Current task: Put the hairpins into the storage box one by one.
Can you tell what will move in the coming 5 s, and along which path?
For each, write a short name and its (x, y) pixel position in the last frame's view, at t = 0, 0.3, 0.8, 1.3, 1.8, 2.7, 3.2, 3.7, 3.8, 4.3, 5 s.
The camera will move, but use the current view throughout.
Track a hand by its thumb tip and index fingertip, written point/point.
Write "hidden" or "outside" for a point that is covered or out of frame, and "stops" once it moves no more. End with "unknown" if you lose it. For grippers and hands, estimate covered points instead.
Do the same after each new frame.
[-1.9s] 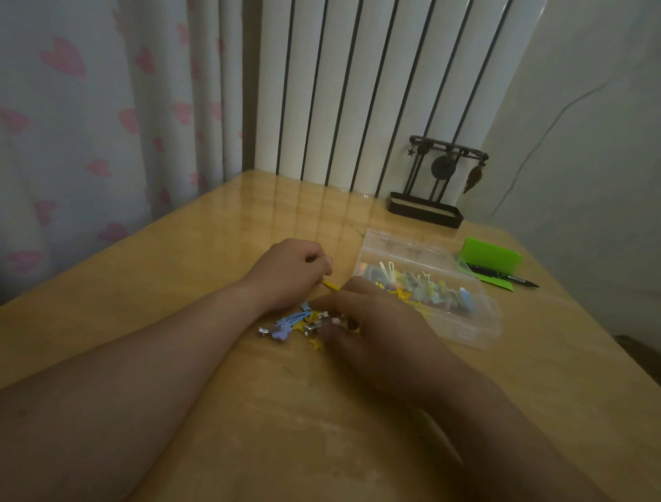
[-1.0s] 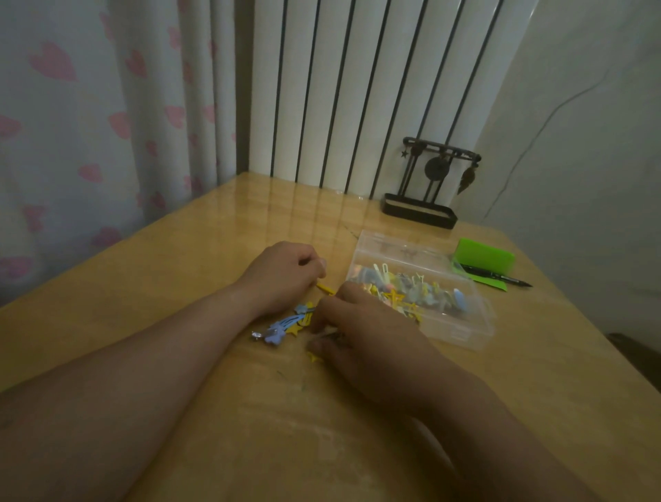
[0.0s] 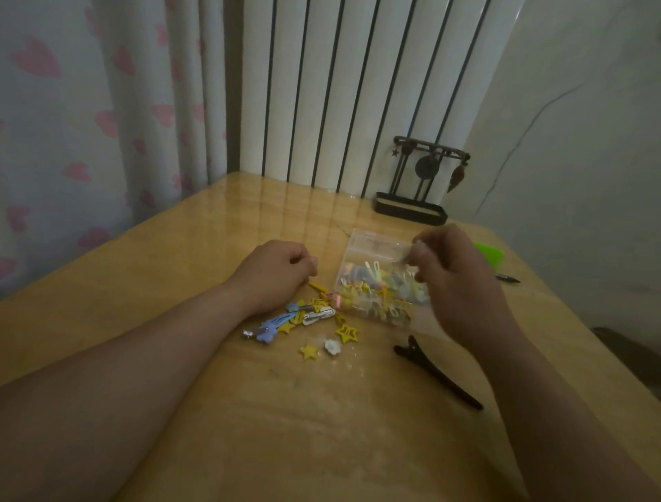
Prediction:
right hand: (417, 244)/(412, 243) (433, 267)/(430, 272) (421, 294)/(424, 300) (431, 282)/(443, 319) (411, 266)/(412, 278) (328, 339)/(327, 337) (422, 284)/(421, 291) (418, 294)/(417, 302) (418, 294)/(417, 304) (416, 277)/(411, 283) (302, 352)/(304, 335)

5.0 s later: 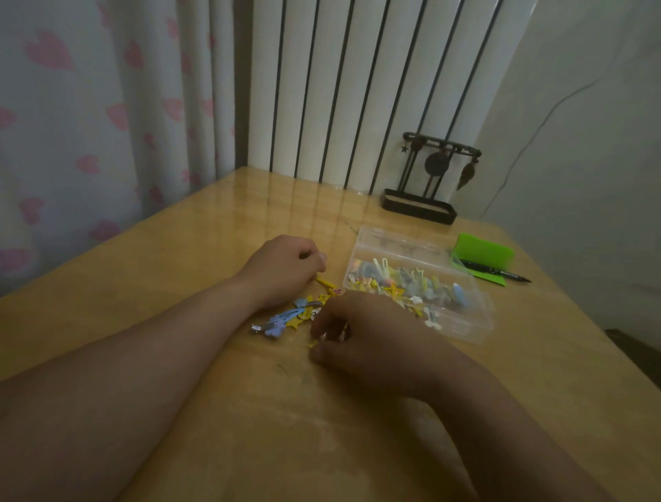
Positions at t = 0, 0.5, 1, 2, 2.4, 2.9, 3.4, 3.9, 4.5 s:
solid yellow star hairpin: (313, 345) hidden hidden hidden (428, 297) hidden hidden hidden hidden
right hand: (310, 348)/(313, 331) (316, 346)/(315, 338) (322, 328)/(335, 335) (442, 257)/(440, 255) (436, 290)/(434, 290) (422, 295)/(419, 304) (420, 274)/(416, 283) (358, 297)/(359, 303) (357, 323)/(352, 322)

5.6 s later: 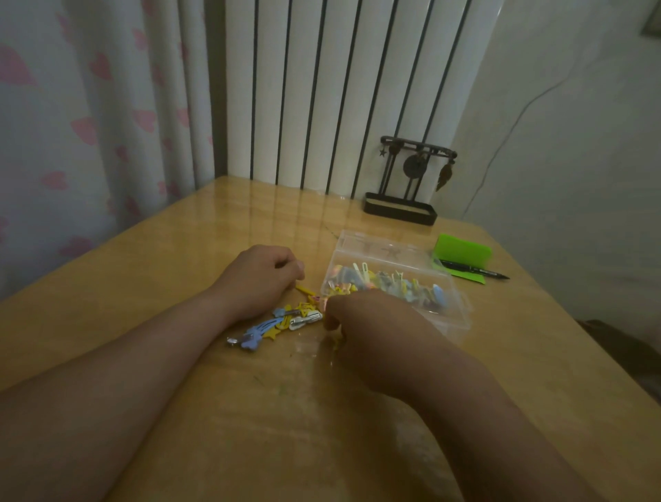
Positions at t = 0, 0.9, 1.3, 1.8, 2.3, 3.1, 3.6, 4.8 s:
small dark yellow hairpin: (328, 323) (328, 323) (328, 323) (328, 323) (328, 323) (328, 323) (327, 318) (321, 295)
right hand: (345, 332)/(331, 321) (338, 336)/(340, 334) (335, 349)/(341, 337) (387, 262)/(383, 256) (422, 299)/(414, 299) (384, 271)/(372, 268) (337, 320)/(340, 320) (323, 306)/(330, 313)

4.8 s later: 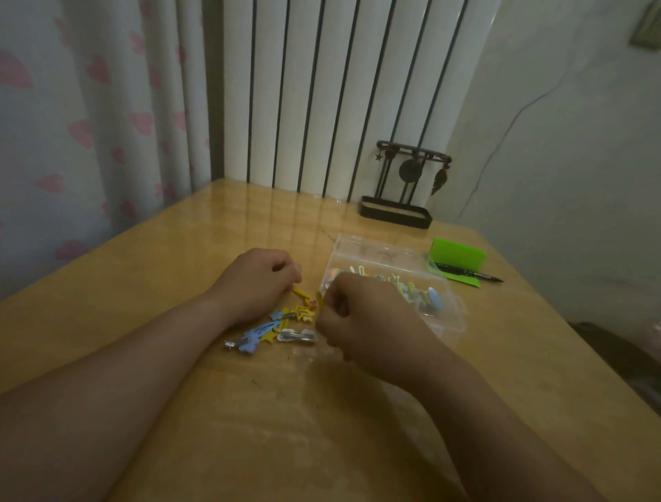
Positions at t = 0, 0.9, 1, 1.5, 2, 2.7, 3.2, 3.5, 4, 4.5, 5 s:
straight yellow hairpin: (302, 294) (302, 294) (302, 294) (302, 294) (304, 295) (302, 268) (339, 270) (346, 269) (433, 245) hidden hidden
left hand: (297, 267)/(299, 283) (299, 267)/(300, 284) (299, 267)/(300, 283) (300, 266)/(301, 283) (300, 271)/(306, 275) (297, 267)/(292, 274) (340, 277)/(334, 281) (337, 276)/(336, 276) (313, 261)/(316, 258) (301, 262)/(304, 266) (305, 262)/(306, 269)
right hand: (321, 310)/(328, 317) (428, 312)/(437, 320) (427, 312)/(439, 322) (421, 310)/(444, 325) (380, 278)/(392, 295) (358, 283)/(367, 296) (343, 270)/(352, 236) (354, 273)/(352, 262) (450, 243)/(445, 237) (448, 296)/(438, 298) (372, 281)/(361, 275)

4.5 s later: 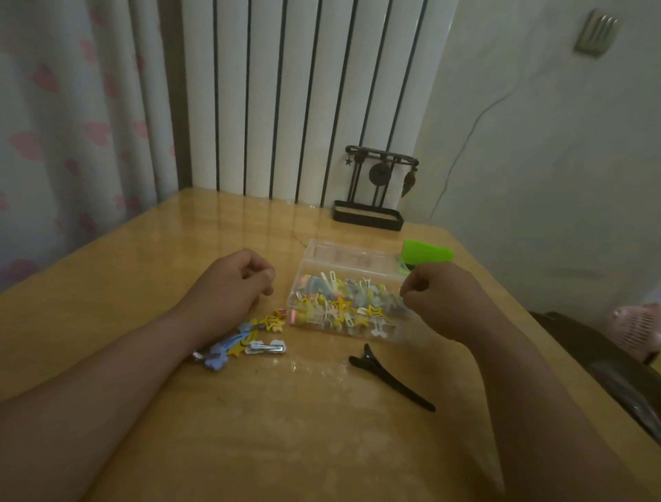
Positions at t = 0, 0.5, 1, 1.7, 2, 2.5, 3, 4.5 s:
white and silver hair clip: (266, 347) (266, 347) (258, 348) (260, 350) (286, 307) (409, 283) hidden (399, 332)
pink hairpin: (280, 314) (280, 314) (280, 314) (280, 314) (280, 314) (280, 314) (280, 314) (274, 345)
left hand: (268, 271)/(272, 275) (272, 271)/(274, 278) (272, 275)/(274, 284) (269, 276)/(272, 287) (262, 261)/(266, 271) (271, 274)/(274, 284) (272, 277)/(277, 287) (268, 295)/(280, 309)
right hand: (415, 297)/(405, 300) (338, 287)/(327, 282) (269, 337)/(266, 326) (264, 347)/(262, 334) (287, 310)/(287, 306) (404, 289)/(403, 278) (406, 310)/(407, 312) (286, 328)/(276, 307)

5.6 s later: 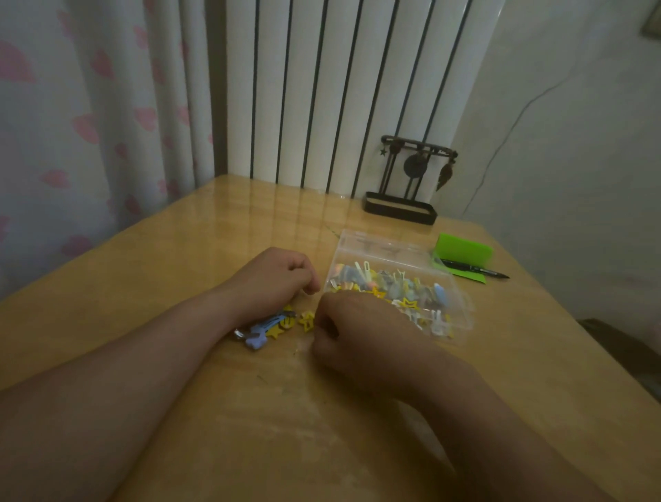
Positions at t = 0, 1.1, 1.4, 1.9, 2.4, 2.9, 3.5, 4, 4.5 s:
hollow yellow star hairpin: (308, 321) (308, 321) (308, 321) (308, 321) (300, 324) (307, 330) (311, 333) (314, 336) hidden
right hand: (316, 330)/(324, 332) (425, 301)/(432, 307) (428, 289)/(436, 305) (338, 289)/(334, 289) (315, 325)/(305, 315) (311, 329)/(315, 315) (312, 337)/(313, 329) (310, 344)/(300, 325) (413, 283)/(413, 281)

